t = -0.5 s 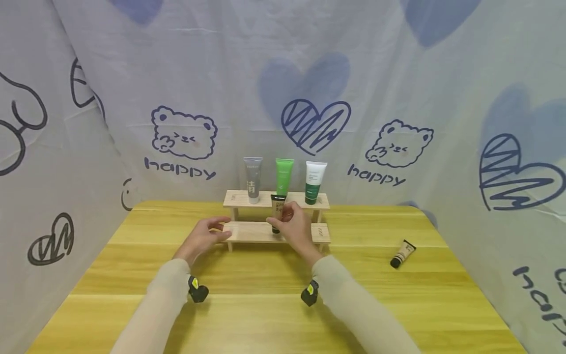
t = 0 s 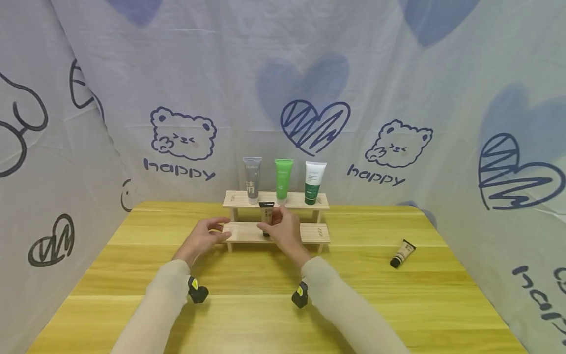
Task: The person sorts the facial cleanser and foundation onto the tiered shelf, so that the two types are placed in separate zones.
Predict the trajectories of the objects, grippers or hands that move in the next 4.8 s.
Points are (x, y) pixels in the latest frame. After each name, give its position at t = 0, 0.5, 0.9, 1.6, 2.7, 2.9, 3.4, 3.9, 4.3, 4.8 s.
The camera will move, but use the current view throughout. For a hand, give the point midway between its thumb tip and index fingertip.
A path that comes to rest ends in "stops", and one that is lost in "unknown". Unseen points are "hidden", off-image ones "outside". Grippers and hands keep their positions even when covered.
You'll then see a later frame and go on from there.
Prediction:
beige foundation tube with black cap: (403, 254) (403, 254) (403, 254) (403, 254) (396, 252) (395, 252) (383, 240) (356, 221) (340, 222) (335, 219)
right hand: (263, 218) (263, 219) (300, 215) (379, 229) (391, 248) (389, 248) (378, 237) (352, 221) (339, 221) (334, 218)

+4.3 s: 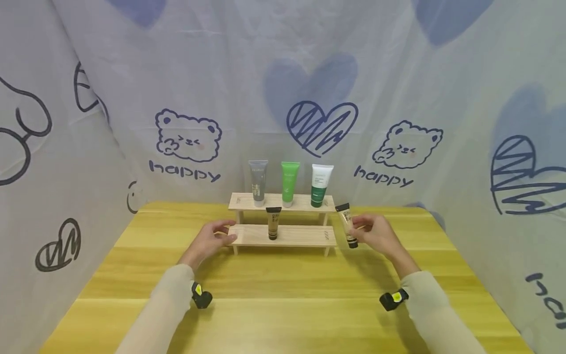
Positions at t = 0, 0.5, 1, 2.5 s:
beige foundation tube with black cap: (348, 225) (342, 223) (324, 214) (304, 224)
right hand: (345, 223) (341, 221) (322, 213) (303, 222)

